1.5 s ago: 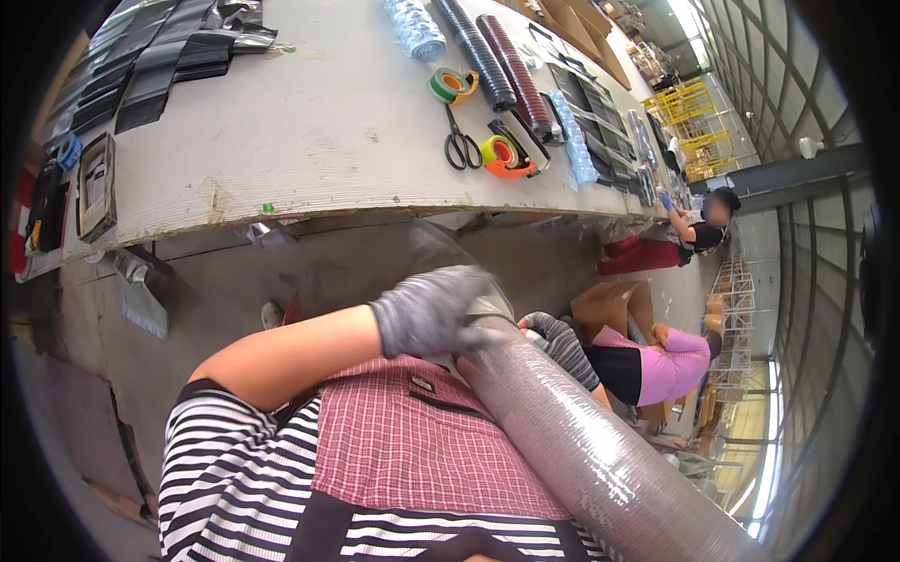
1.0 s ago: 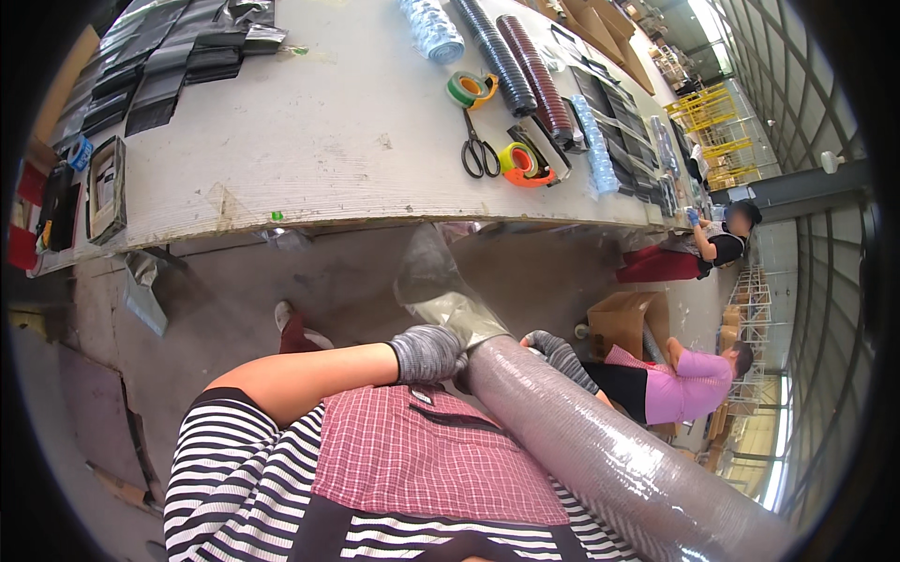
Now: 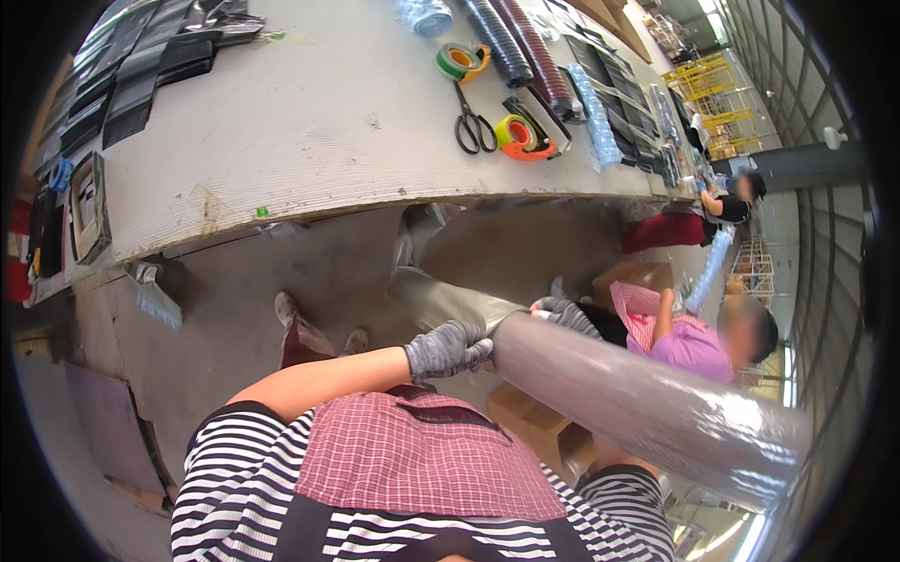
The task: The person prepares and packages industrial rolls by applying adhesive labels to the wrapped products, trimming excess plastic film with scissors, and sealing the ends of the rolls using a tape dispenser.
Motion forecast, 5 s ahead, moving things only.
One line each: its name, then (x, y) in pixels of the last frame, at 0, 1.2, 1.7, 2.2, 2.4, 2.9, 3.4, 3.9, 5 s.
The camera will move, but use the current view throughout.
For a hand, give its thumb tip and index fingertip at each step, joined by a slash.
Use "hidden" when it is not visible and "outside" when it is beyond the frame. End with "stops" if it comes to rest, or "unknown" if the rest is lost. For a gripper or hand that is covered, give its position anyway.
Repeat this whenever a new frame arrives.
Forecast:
olive-grey plastic packaging sleeve: (447, 301) (459, 336) (485, 300) (467, 283) (497, 211) (401, 8) (317, 78) (310, 140) (314, 66)
left hand: (494, 341)/(487, 349) (446, 332)/(456, 292) (446, 303)/(471, 286) (434, 330)/(444, 273) (472, 273)/(468, 215) unknown
right hand: (540, 318)/(536, 314) (461, 333)/(460, 317) (500, 314)/(509, 303) (494, 302)/(491, 284) (577, 285)/(593, 221) (388, 86)/(421, 19) (317, 160)/(350, 135) (384, 283)/(373, 266) (354, 135)/(347, 147)

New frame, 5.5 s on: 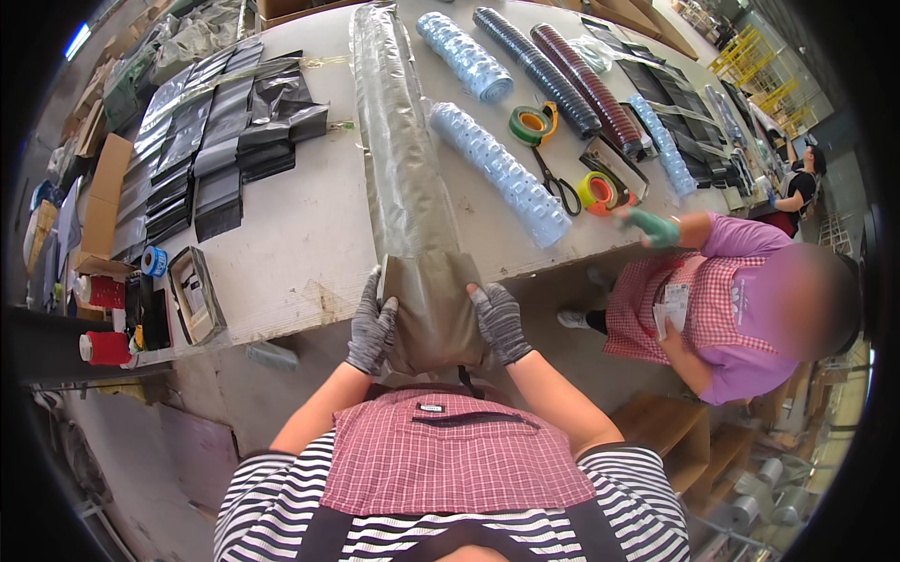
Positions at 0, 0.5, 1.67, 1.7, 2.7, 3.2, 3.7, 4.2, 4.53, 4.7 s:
olive-grey plastic packaging sleeve: (408, 197) (409, 193) (394, 204) (390, 203) (435, 156) stops
orange tape dispenser with yellow tape: (605, 195) (605, 195) (605, 195) (605, 195) (618, 240) (616, 247) (651, 257) (625, 276) (616, 269) (601, 265)
left hand: (395, 302)/(382, 276) (400, 321)/(402, 294) (420, 343)/(425, 343) (419, 342)/(424, 343) (498, 271)/(515, 248) (588, 210)/(591, 207) (598, 201)/(588, 206) (555, 259)/(542, 271) (484, 271)/(475, 303) (559, 297)/(548, 300)
right hand: (470, 293)/(476, 289) (492, 323)/(480, 297) (508, 310)/(503, 317) (532, 285)/(526, 292) (623, 242)/(614, 244) (611, 261)/(605, 252) (641, 280)/(631, 260) (620, 318)/(624, 267) (614, 314)/(625, 259) (593, 316)/(606, 255)

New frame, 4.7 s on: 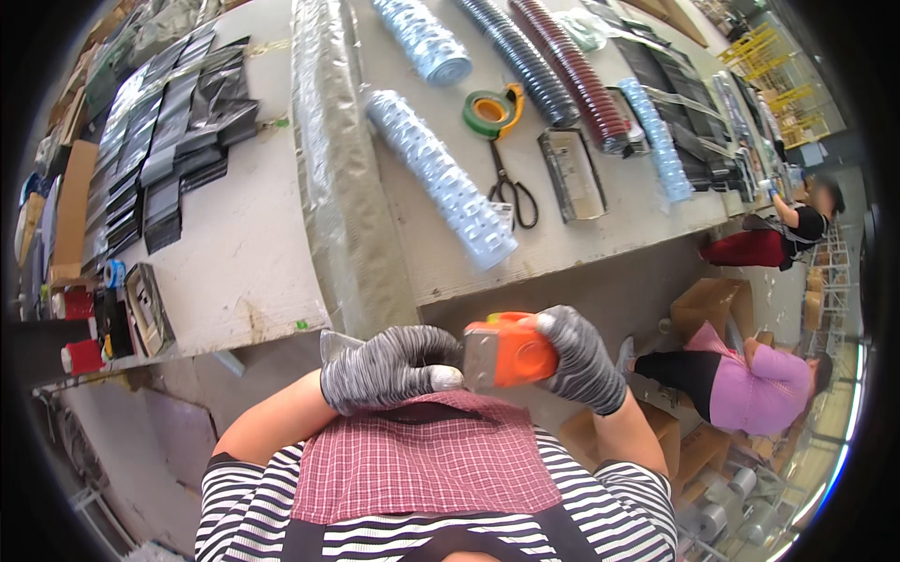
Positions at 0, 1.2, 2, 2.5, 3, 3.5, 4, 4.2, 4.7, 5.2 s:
olive-grey plastic packaging sleeve: (342, 190) (368, 199) (374, 208) (381, 208) (366, 200) (383, 228) (413, 208) (407, 182) (351, 175) outside
orange tape dispenser with yellow tape: (508, 353) hidden (537, 397) (515, 433) (490, 392) (524, 296) (618, 250) (637, 211) (625, 200) (625, 200)
left hand: (453, 377)/(457, 362) (355, 315)/(377, 284) (440, 328)/(476, 313) (433, 333)/(478, 313) (439, 328)/(477, 314) (426, 338)/(453, 328) (506, 393)/(492, 367) (509, 373)/(480, 355) (345, 160)/(360, 168) (196, 57)/outside
right hand: (519, 376)/(536, 316) (395, 337)/(387, 331) (600, 414)/(554, 363) (579, 473)/(528, 398) (576, 416)/(518, 356) (493, 304)/(519, 287) (594, 259)/(614, 246) (609, 216)/(618, 197) (447, 380)/(443, 336) (471, 236)/(512, 144)

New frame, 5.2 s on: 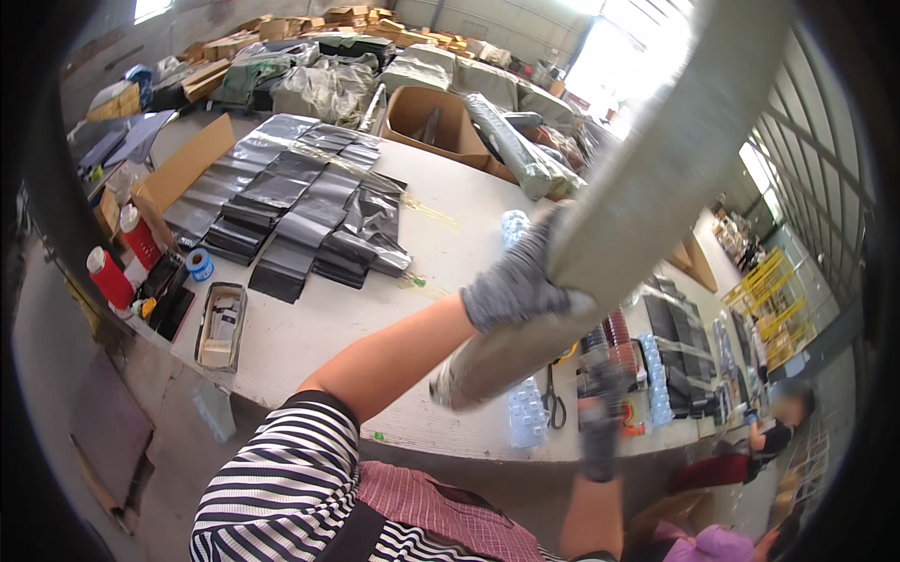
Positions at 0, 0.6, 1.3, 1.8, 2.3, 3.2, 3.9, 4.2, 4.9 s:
olive-grey plastic packaging sleeve: (619, 232) (617, 311) (430, 309) (464, 334) (454, 314) (358, 283) (358, 283) (418, 324) (460, 326)
small white paper card: hidden hidden hidden hidden hidden (233, 329) (312, 307) (458, 461) hidden
left hand: (590, 309)/(579, 214) (481, 273)/(483, 271) (403, 420)/(402, 406) (393, 412)/(396, 391) (444, 412)/(443, 378) (240, 457)/(235, 443) (274, 425)/(277, 410) (402, 463)/(413, 429) (420, 451)/(435, 440)
right hand: (574, 411)/(606, 373) (557, 384)/(593, 335) (416, 433)/(446, 405) (446, 477)/(445, 479) (505, 415)/(500, 416) (240, 358)/(245, 346) (318, 322)/(321, 316) (464, 455)/(465, 458) (435, 405)/(433, 396)

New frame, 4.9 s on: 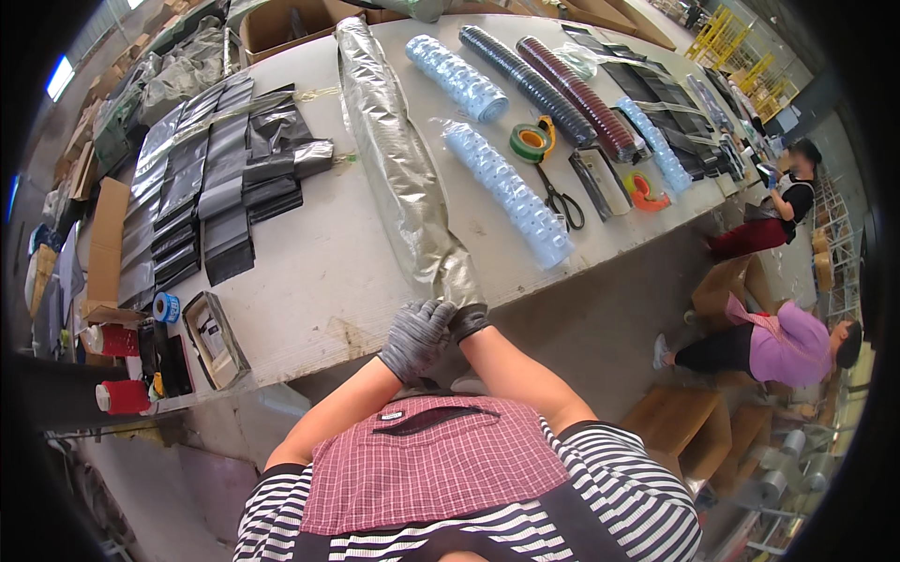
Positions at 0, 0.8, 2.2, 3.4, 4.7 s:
olive-grey plastic packaging sleeve: (402, 176) (407, 195) (412, 202) (418, 220) (460, 201)
yellow tape dispenser with green tape: (532, 140) (532, 140) (531, 140) (567, 302) (490, 354)
left hand: (442, 329)/(450, 309) (420, 323)/(428, 310) (402, 362)/(408, 370) (400, 375)/(404, 384) (500, 308)/(538, 281)
right hand: (434, 268)/(427, 261) (474, 298)/(466, 295) (521, 143)/(533, 151) (592, 322)/(572, 284) (498, 362)/(483, 354)

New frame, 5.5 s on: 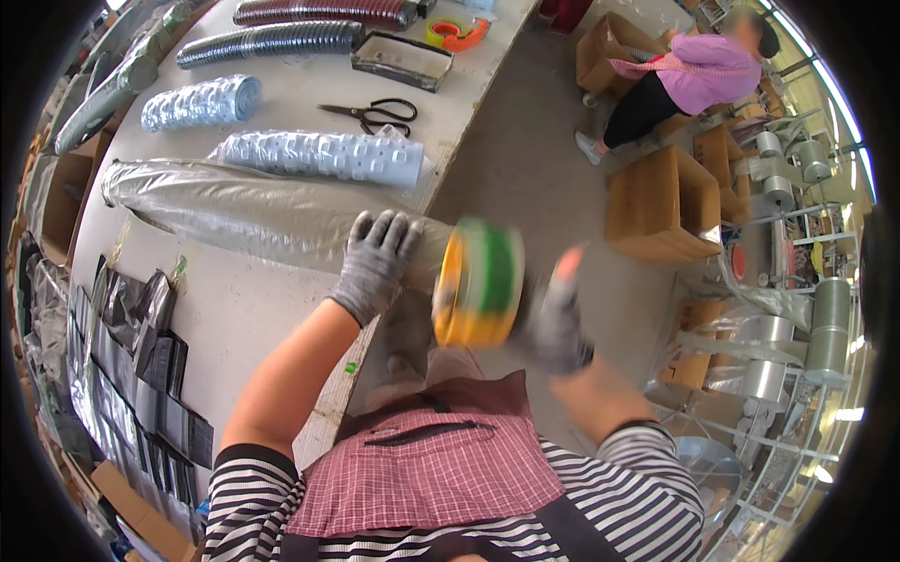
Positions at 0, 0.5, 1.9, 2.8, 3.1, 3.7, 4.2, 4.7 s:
olive-grey plastic packaging sleeve: (274, 218) (271, 218) (221, 239) (218, 222) stops
yellow tape dispenser with green tape: (478, 284) (495, 248) (304, 86) stops
printed shipping label: hidden hidden (398, 65) (363, 133) (359, 149) (288, 184) (339, 226) (165, 231)
left hand: (403, 272)/(417, 225) (407, 279)/(418, 227) (408, 296)/(410, 284) (393, 144)/(399, 149) (389, 173)/(377, 164) (319, 205)/(303, 194) (335, 224)/(340, 216) (172, 248)/(167, 241)
right hand: (567, 239)/(456, 246) (584, 204)/(491, 205) (407, 66)/(407, 59) (413, 136)/(404, 121) (402, 138)/(397, 142) (377, 164)/(375, 173) (356, 210)/(352, 205) (501, 144)/(511, 144)

